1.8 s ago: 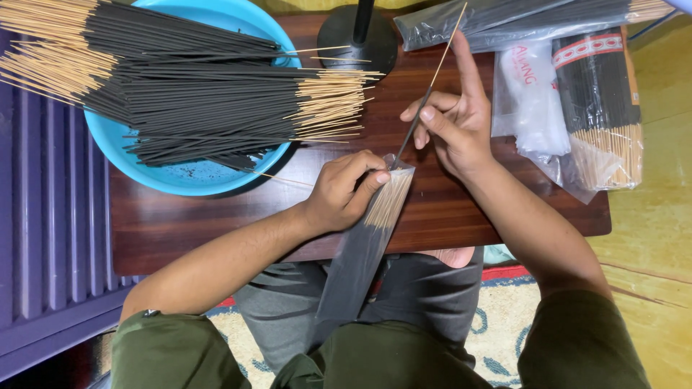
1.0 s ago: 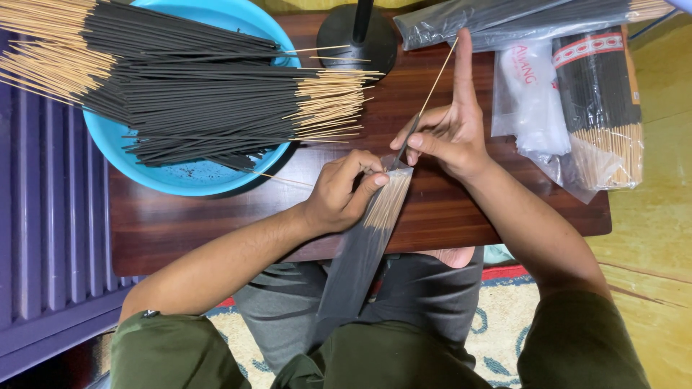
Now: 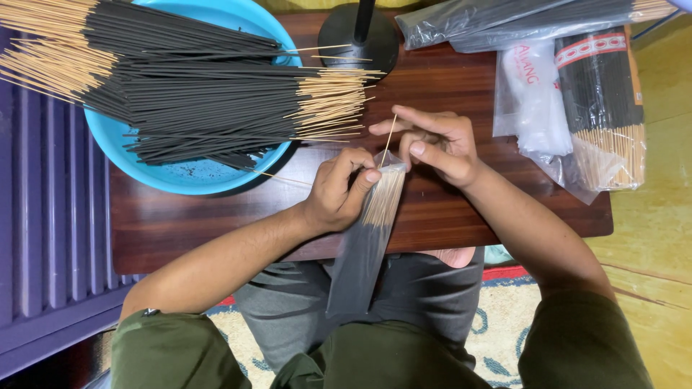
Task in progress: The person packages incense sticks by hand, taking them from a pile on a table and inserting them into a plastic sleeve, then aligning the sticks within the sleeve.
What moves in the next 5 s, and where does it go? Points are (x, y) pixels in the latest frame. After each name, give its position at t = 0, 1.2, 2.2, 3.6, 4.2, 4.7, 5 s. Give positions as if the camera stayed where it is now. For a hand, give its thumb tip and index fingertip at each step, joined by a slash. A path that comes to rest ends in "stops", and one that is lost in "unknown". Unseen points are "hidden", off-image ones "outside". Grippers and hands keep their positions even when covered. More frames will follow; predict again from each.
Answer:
clear plastic sleeve of incense sticks: (365, 240) (368, 239) (374, 228) (392, 112) (429, 96) (420, 101) (403, 102)
black incense stick with bamboo end: (386, 149) (378, 161) hidden hidden hidden hidden hidden
left hand: (376, 167)/(373, 168) (370, 170)/(369, 174) (390, 191)/(382, 157) (380, 176)/(371, 135) (368, 158)/(375, 142) (377, 164)/(378, 144) (378, 164)/(376, 151)
right hand: (416, 148)/(394, 107) (410, 180)/(382, 146) (404, 157)/(398, 151) (384, 180)/(405, 174) (389, 164)/(402, 156) (399, 154)/(407, 161) (407, 138)/(412, 133)

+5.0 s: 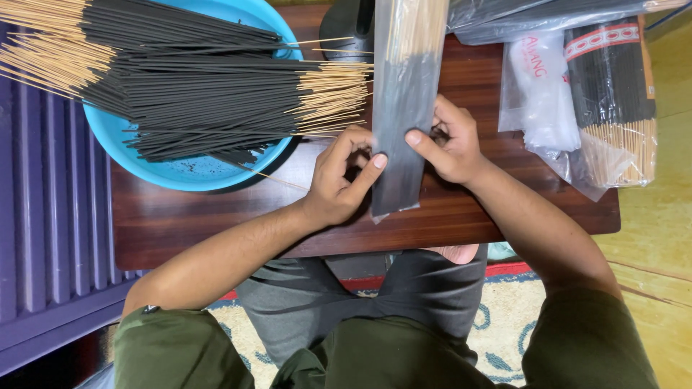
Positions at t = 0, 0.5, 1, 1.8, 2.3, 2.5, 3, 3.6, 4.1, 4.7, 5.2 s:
clear plastic sleeve of incense sticks: (407, 95) (414, 110) (428, 137) (360, 203) (355, 225) (355, 231) (357, 238) stops
black incense stick with bamboo end: hidden hidden hidden hidden hidden hidden hidden hidden hidden (343, 101) (322, 121)
left hand: (381, 159)/(378, 146) (404, 186)/(394, 148) (403, 191)/(403, 154) (401, 179)/(406, 154) (403, 217)/(400, 207) (402, 227)/(385, 225) (402, 231)/(387, 233) (401, 233)/(384, 231) (401, 233)/(385, 232) (399, 232)/(386, 233) (403, 234)/(380, 230)
right hand: (411, 132)/(416, 127) (416, 132)/(427, 91) (472, 67)/(484, 38) (404, 109)/(406, 106) (409, 106)/(391, 110) (397, 116)/(380, 109) (381, 137)/(376, 82) (377, 135)/(383, 71) (383, 127)/(388, 71) (428, 93)/(442, 82) (394, 129)/(397, 121)

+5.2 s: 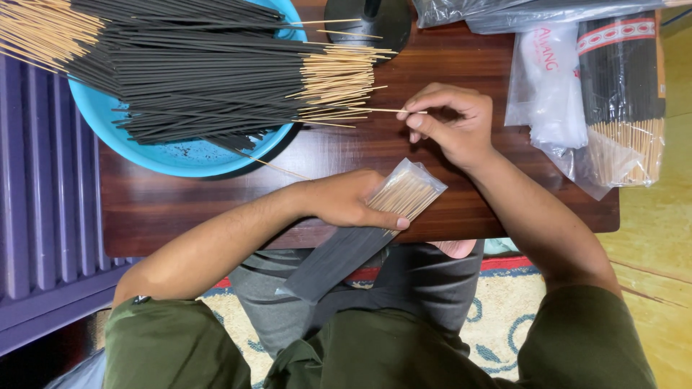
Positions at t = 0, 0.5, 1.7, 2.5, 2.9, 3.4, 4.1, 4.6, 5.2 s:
clear plastic sleeve of incense sticks: (361, 230) (360, 230) (366, 229) (373, 215) (372, 213) (373, 214) (375, 214) stops
black incense stick with bamboo end: (330, 106) (358, 95) (452, 64) (476, 63) (488, 61) (486, 59) (479, 76) (473, 76) (449, 85)
left hand: (410, 227)/(385, 223) (406, 225)/(388, 223) (408, 213)/(387, 212) (406, 185)/(388, 191) (404, 183)/(383, 191) (406, 183)/(388, 190) (407, 186)/(391, 190) (413, 183)/(409, 166) (413, 179)/(404, 128)
right hand: (405, 118)/(409, 109) (434, 95)/(437, 91) (502, 40)/(519, 15) (551, 17)/(557, 17) (559, 13)/(570, 13) (563, 12)/(570, 14) (538, 19)/(543, 13) (510, 35)/(511, 14) (474, 49)/(476, 17)

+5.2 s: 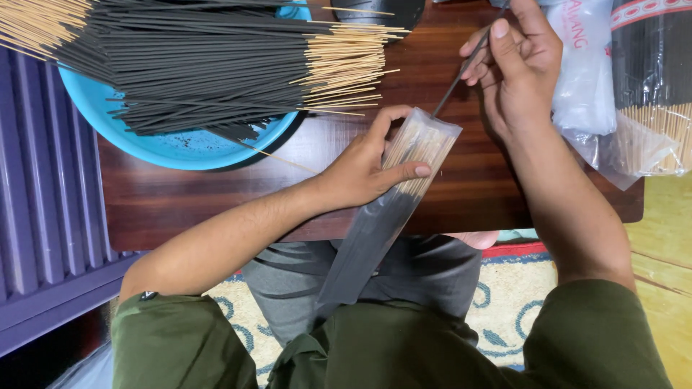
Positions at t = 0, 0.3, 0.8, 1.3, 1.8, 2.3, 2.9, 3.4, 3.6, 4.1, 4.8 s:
clear plastic sleeve of incense sticks: (389, 207) (387, 210) (388, 212) (386, 215) (386, 218) (386, 215) (385, 210) (400, 191) (400, 195) (399, 200) (399, 201)
black incense stick with bamboo end: (465, 67) (456, 72) (456, 72) (445, 82) (439, 96) (423, 96) (413, 89) (424, 63) (425, 61) (427, 70) (427, 81)
left hand: (425, 171)/(416, 116) (424, 166)/(412, 120) (426, 170)/(413, 138) (428, 170)/(405, 148) (428, 170)/(409, 149) (423, 157)/(399, 145) (419, 147)/(399, 134) (401, 128)/(412, 128) (398, 126)/(403, 140) (399, 129)/(415, 133) (399, 129)/(407, 142)
right hand: (494, 27)/outside (476, 42)/(482, 1) (470, 43)/(474, 8) (453, 62)/(445, 27) (432, 104)/(432, 96) (427, 112)/(419, 88) (418, 136)/(412, 74) (431, 95)/(440, 34) (432, 94)/(449, 17) (433, 98)/(435, 46) (432, 99)/(432, 59)

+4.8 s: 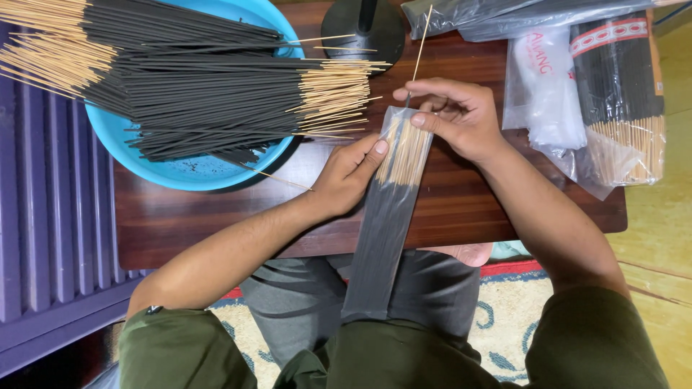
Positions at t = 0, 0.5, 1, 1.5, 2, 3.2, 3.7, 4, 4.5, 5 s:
black incense stick with bamboo end: (407, 105) (396, 136) (396, 141) (397, 137) (399, 129) hidden hidden hidden hidden hidden
right hand: (412, 120)/(409, 86) (410, 120)/(407, 93) (412, 121)/(437, 40) (411, 120)/(422, 62) (410, 120)/(415, 71) (410, 121)/(413, 78) (407, 123)/(407, 85) (407, 121)/(406, 85) (407, 122)/(406, 90) (405, 119)/(402, 95)

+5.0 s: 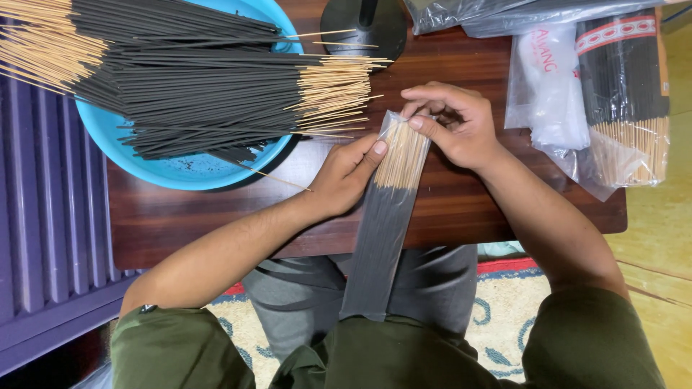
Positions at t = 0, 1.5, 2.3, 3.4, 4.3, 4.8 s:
right hand: (406, 120)/(404, 95) (405, 118)/(399, 110) stops

